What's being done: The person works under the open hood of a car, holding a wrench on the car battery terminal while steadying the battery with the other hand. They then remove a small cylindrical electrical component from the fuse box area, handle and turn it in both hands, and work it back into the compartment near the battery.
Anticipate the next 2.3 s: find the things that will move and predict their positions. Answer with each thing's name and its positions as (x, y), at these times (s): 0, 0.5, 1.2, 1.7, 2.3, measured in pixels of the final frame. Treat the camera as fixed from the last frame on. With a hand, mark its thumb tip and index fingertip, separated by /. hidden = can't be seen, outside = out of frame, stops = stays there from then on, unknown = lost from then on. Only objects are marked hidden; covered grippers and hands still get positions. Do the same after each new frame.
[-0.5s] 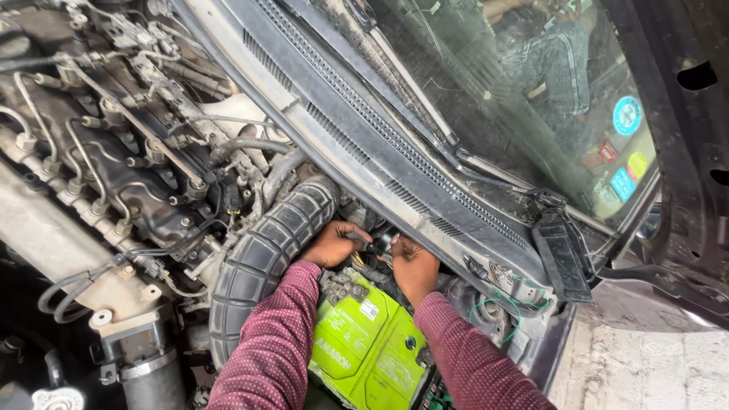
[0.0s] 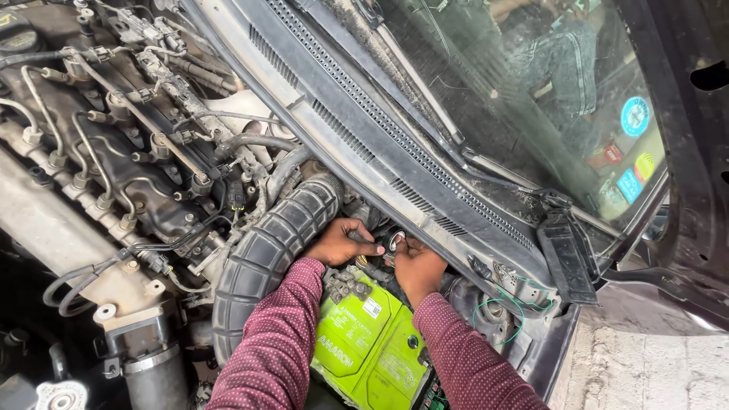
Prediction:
left hand: (380, 253)/(369, 246) (380, 253)/(366, 247) (372, 253)/(371, 244) (370, 253)/(375, 234) (368, 245)/(375, 238)
right hand: (397, 242)/(400, 243) (386, 243)/(397, 225) (390, 256)/(387, 254) (379, 269)/(382, 248) (384, 259)/(381, 245)

